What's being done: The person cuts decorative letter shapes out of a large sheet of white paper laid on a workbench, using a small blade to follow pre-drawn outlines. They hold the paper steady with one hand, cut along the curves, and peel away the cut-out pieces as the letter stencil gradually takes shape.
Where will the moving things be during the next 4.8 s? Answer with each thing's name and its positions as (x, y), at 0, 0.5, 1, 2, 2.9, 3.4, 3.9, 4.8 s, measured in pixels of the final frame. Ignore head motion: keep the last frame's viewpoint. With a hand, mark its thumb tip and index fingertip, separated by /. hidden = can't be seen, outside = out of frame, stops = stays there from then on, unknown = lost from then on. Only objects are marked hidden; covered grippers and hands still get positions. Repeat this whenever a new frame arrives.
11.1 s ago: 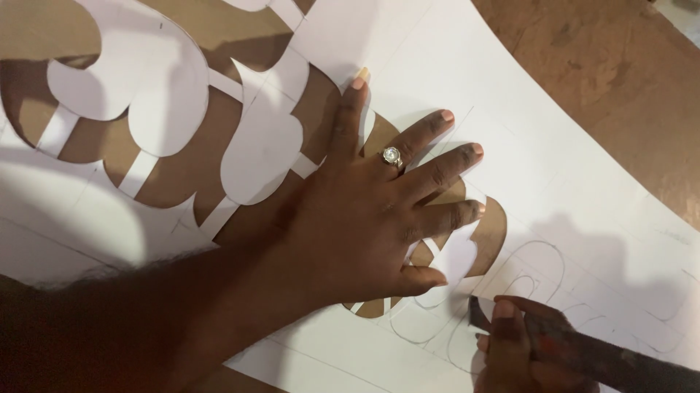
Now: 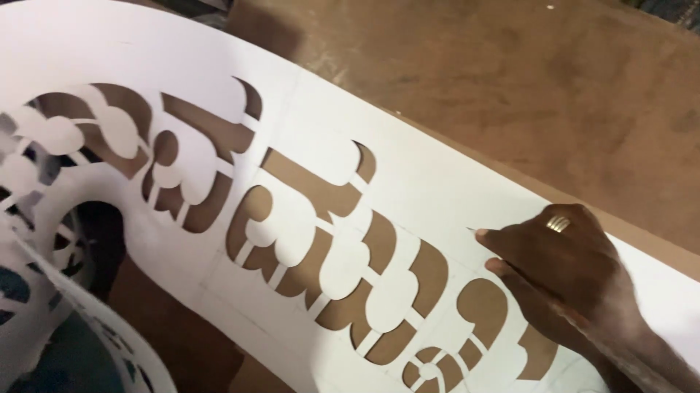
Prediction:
flat metal cutting blade with red mark: (574, 320) (578, 306) (586, 306) (600, 305) (626, 306) (601, 352) (624, 351) outside
large white paper letter stencil sheet: (323, 240) (323, 240) (323, 240) (329, 245) (336, 257) (333, 280) (332, 272) (369, 223)
right hand: (486, 263)/(483, 238) (488, 256)/(490, 232) (486, 248)/(485, 226) (499, 250)/(497, 233) (548, 281)/(542, 266) (566, 326)/(559, 299) (595, 322)/(598, 298) (510, 376)/(511, 341)

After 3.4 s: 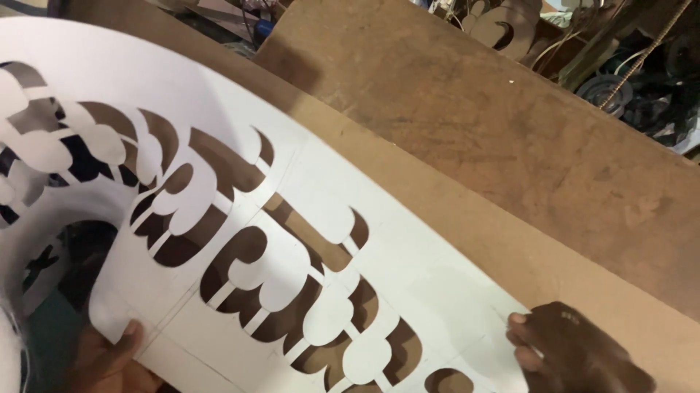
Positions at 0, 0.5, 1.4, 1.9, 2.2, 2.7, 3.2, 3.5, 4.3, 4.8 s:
flat metal cutting blade with red mark: (569, 366) (591, 369) outside outside outside outside outside (505, 390) (487, 368) (485, 368)
large white paper letter stencil sheet: (317, 289) (315, 286) (355, 233) (383, 227) (367, 262) (363, 256) stops
right hand: (537, 341)/(530, 315) (564, 340)/(567, 317) (484, 384)/(485, 351) outside/(452, 372) (444, 392)/(451, 367) (415, 379)/(417, 367) (412, 377)/(416, 366) (413, 374)/(418, 363) stops

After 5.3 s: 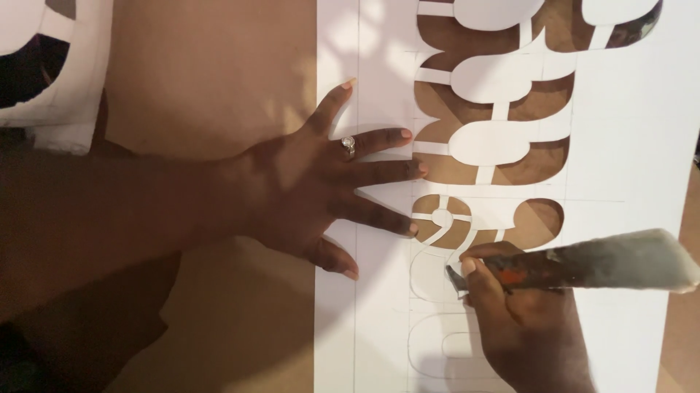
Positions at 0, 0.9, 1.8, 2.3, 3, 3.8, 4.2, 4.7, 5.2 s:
flat metal cutting blade with red mark: (574, 266) (562, 251) (540, 235) (540, 243) (580, 250) (548, 311) (543, 293) (540, 289) (537, 286)
left hand: (349, 278)/(402, 231) (319, 105)/(391, 136) (323, 89)/(387, 128) (334, 113)/(401, 149) (315, 125)/(384, 157) (350, 280)/(410, 229) (346, 282)/(411, 231) (342, 279)/(408, 231) (343, 282)/(405, 230)
right hand: (470, 269)/(465, 274) (465, 265)/(465, 273) (472, 271)/(469, 282) (467, 278)/(466, 277) (491, 275)/(488, 276) (451, 262)/(450, 256) (447, 257)/(443, 255) (441, 260)/(439, 261) (437, 266)/(432, 265)

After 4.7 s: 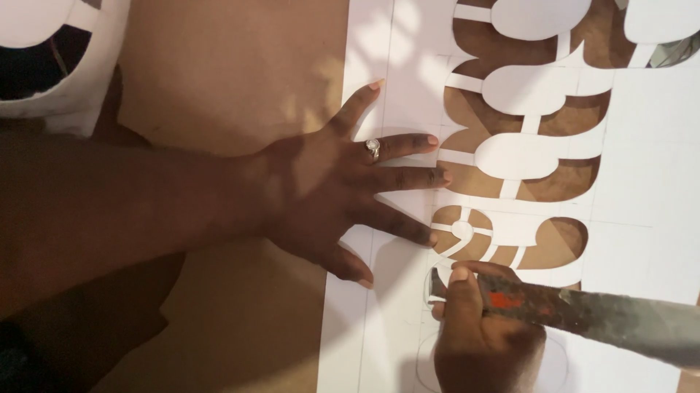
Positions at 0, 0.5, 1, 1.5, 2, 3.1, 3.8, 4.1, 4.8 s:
flat metal cutting blade with red mark: (569, 312) (565, 309) (563, 303) (557, 298) (545, 293) (536, 291) (560, 356) (598, 332) (594, 299)
left hand: (362, 287)/(434, 241) (364, 290)/(430, 240) (362, 286)/(430, 239) (362, 285)/(429, 238) (366, 282)/(435, 237) (362, 290)/(422, 238) (364, 289)/(427, 240) (370, 251)/(440, 220) (378, 280)/(445, 230)
right hand: (464, 273)/(460, 274) (458, 280)/(452, 277) (452, 283)/(449, 286) (449, 296)/(445, 294) (457, 314)/(453, 292) (467, 321)/(462, 293) (486, 310)/(484, 306) (521, 302)/(520, 305) (499, 297)/(498, 294)

